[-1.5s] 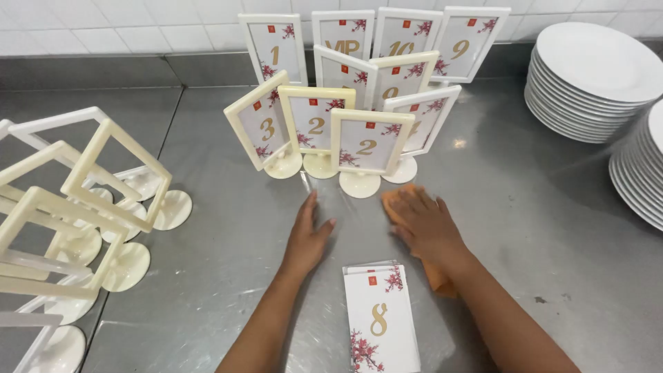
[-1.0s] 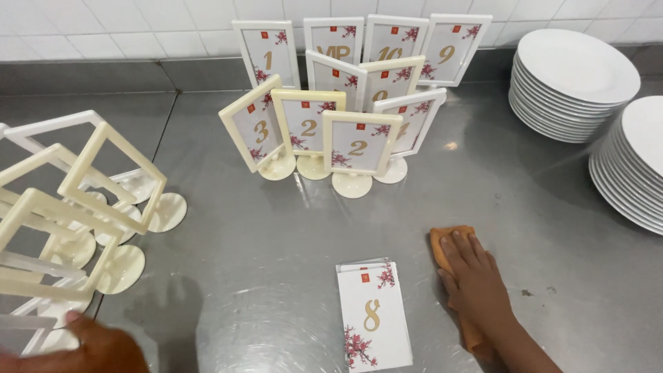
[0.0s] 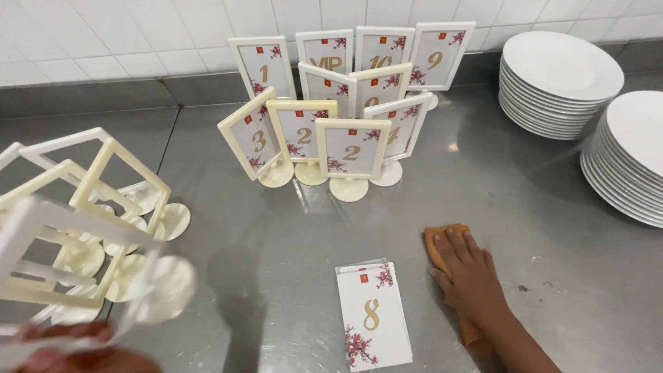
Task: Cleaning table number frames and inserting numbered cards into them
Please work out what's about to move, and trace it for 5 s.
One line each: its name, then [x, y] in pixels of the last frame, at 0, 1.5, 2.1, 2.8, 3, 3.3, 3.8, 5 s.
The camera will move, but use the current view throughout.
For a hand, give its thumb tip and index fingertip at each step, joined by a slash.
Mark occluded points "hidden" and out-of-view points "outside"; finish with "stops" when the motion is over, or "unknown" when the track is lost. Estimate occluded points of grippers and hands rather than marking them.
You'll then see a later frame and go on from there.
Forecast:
orange cloth: [449, 261] [456, 263] [335, 277] [360, 267] [358, 262] [359, 265] [350, 265] [356, 259]
empty white frame stand: hidden [316, 208] [329, 209] [332, 211] [330, 211] [332, 210] [333, 213] [333, 217]
right hand: [434, 270]/[439, 236] [444, 277]/[458, 248] [357, 284]/[336, 278] [388, 274]/[364, 263] [387, 271]/[365, 257] [383, 270]/[361, 263] [373, 274]/[353, 269] [373, 268]/[353, 263]

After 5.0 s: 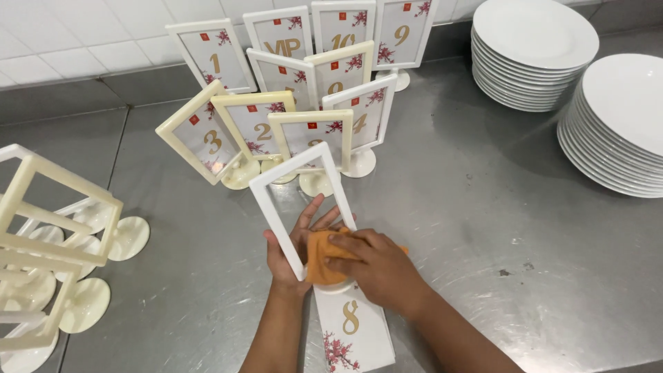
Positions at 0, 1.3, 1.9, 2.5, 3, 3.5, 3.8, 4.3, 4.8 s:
orange cloth: [329, 257] [375, 214] [378, 209] [354, 230] [347, 175] [353, 170] [329, 193] [331, 189] [302, 253]
empty white frame stand: [305, 212] [340, 233] [341, 233] [314, 214] [328, 223] [336, 227] [345, 226] [353, 230] [338, 222]
left hand: [260, 234]/[315, 197] [283, 240]/[347, 209] [287, 237]/[350, 209] [268, 230]/[327, 195] [284, 237]/[340, 200] [290, 238]/[348, 203] [297, 232]/[344, 216] [299, 232]/[357, 213] [286, 226]/[351, 206]
right hand: [348, 264]/[327, 262] [389, 236]/[383, 205] [392, 233]/[382, 198] [386, 244]/[359, 218] [371, 210]/[343, 177] [378, 202]/[347, 174] [358, 216]/[329, 196] [358, 220]/[330, 197] [339, 267]/[306, 267]

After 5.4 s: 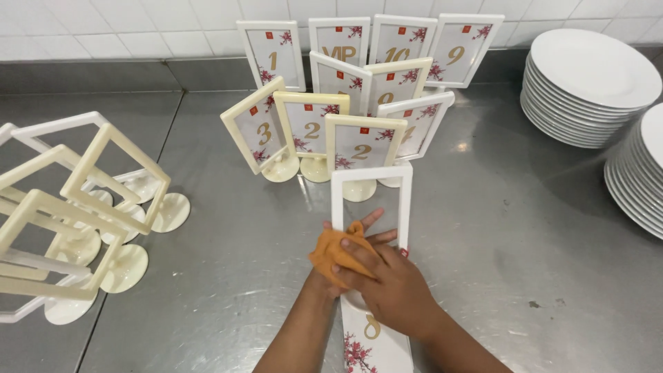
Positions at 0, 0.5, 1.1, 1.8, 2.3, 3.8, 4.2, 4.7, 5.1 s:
orange cloth: [340, 255] [339, 263] [352, 272] [422, 219] [428, 233] [425, 214] [341, 270] [379, 252] [366, 258]
empty white frame stand: [370, 226] [367, 221] [352, 211] [330, 209] [346, 218] [352, 214] [344, 207] stops
left hand: [328, 227]/[378, 213] [323, 224]/[379, 209] [312, 221]/[364, 200] [286, 222]/[343, 190] [328, 240]/[337, 192] [302, 218]/[366, 201] [307, 221]/[357, 200] [305, 221]/[358, 201] [306, 219]/[354, 195]
right hand: [365, 273]/[338, 267] [367, 285]/[336, 278] [388, 293]/[351, 292] [415, 241]/[419, 212] [376, 267]/[373, 241] [439, 229]/[435, 203] [372, 284]/[341, 281] [398, 259]/[384, 262] [392, 267]/[373, 267]

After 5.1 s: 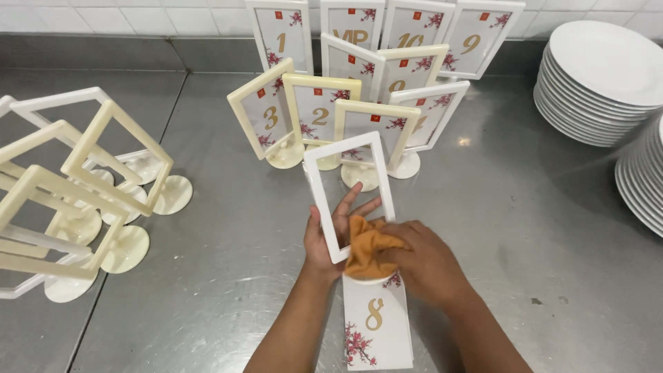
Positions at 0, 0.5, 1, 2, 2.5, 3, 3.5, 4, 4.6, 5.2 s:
orange cloth: [371, 249] [354, 260] [348, 267] [378, 240] [394, 227] [375, 220] [382, 213] [402, 207] [418, 204] [425, 190]
empty white frame stand: [350, 199] [353, 198] [350, 197] [339, 198] [347, 200] [350, 203] [360, 208] [377, 217] stops
left hand: [311, 207]/[361, 185] [317, 208]/[362, 187] [310, 209]/[361, 186] [303, 210]/[355, 184] [309, 209]/[360, 186] [313, 206]/[361, 189] [321, 213]/[369, 198] [335, 218]/[379, 207] [341, 220]/[388, 200] [334, 217]/[384, 198]
right hand: [397, 259]/[377, 258] [379, 268]/[362, 270] [377, 274]/[361, 273] [403, 257]/[384, 233] [418, 242]/[399, 220] [405, 247]/[384, 213] [407, 243]/[388, 206] [414, 242]/[410, 202] [420, 235]/[429, 199] [436, 209]/[450, 175]

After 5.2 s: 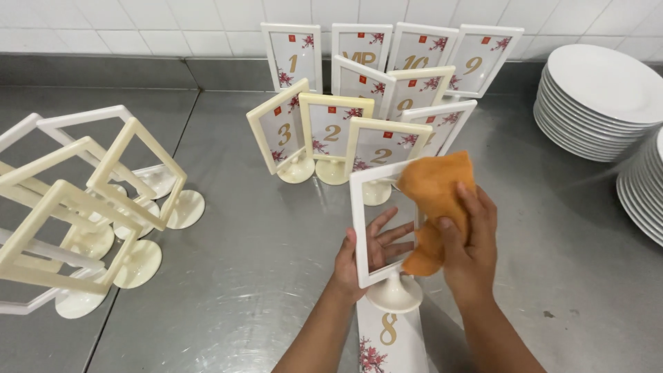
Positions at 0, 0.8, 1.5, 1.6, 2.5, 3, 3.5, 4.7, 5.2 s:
orange cloth: [435, 202] [392, 194] [407, 190] [427, 187] [352, 228] [357, 241] [360, 242] [462, 254] [462, 254]
empty white frame stand: [390, 226] [404, 237] [398, 233] [392, 233] [382, 223] [388, 227] [389, 228] [353, 212] [363, 199]
left hand: [344, 229]/[392, 210] [358, 226]/[387, 238] [356, 231]/[395, 224] [352, 233]/[393, 208] [346, 222]/[379, 212] [347, 218]/[399, 212] [354, 228]/[382, 202] [347, 248]/[350, 192] [331, 231]/[314, 200]
right hand: [447, 221]/[459, 187] [405, 221]/[397, 193] [418, 210]/[414, 182] [432, 201]/[430, 176] [381, 256]/[353, 245] [378, 271]/[353, 248] [382, 275]/[359, 254] [376, 285]/[381, 244] [386, 226]/[387, 222]

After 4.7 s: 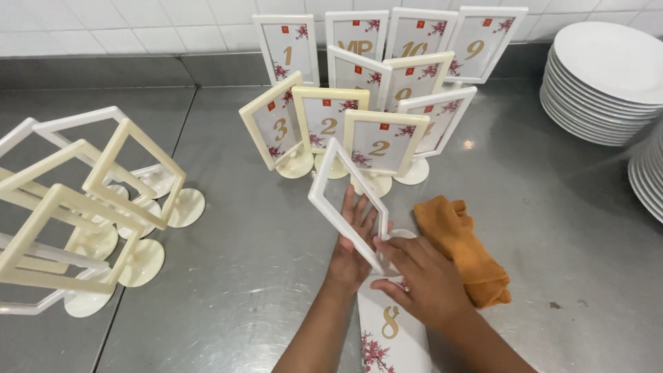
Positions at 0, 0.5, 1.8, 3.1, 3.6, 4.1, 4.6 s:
orange cloth: [463, 249] [463, 249] [463, 249] [443, 222] [409, 225] [417, 218] [423, 212]
empty white frame stand: [352, 207] [362, 193] [379, 169] stops
clear plastic sheet: hidden hidden [387, 296] [375, 240] [383, 249] [387, 247] [399, 245]
left hand: [345, 244]/[350, 186] [330, 227]/[313, 196] [395, 274]/[383, 259] [338, 210]/[387, 200] [353, 218]/[394, 203] [349, 224]/[398, 208] [367, 228]/[400, 209]
right hand: [377, 280]/[382, 239] [387, 220]/[389, 216] [397, 307]/[393, 263] [438, 242]/[443, 225] [421, 242]/[409, 216] [428, 241]/[411, 216] [432, 235]/[419, 212]

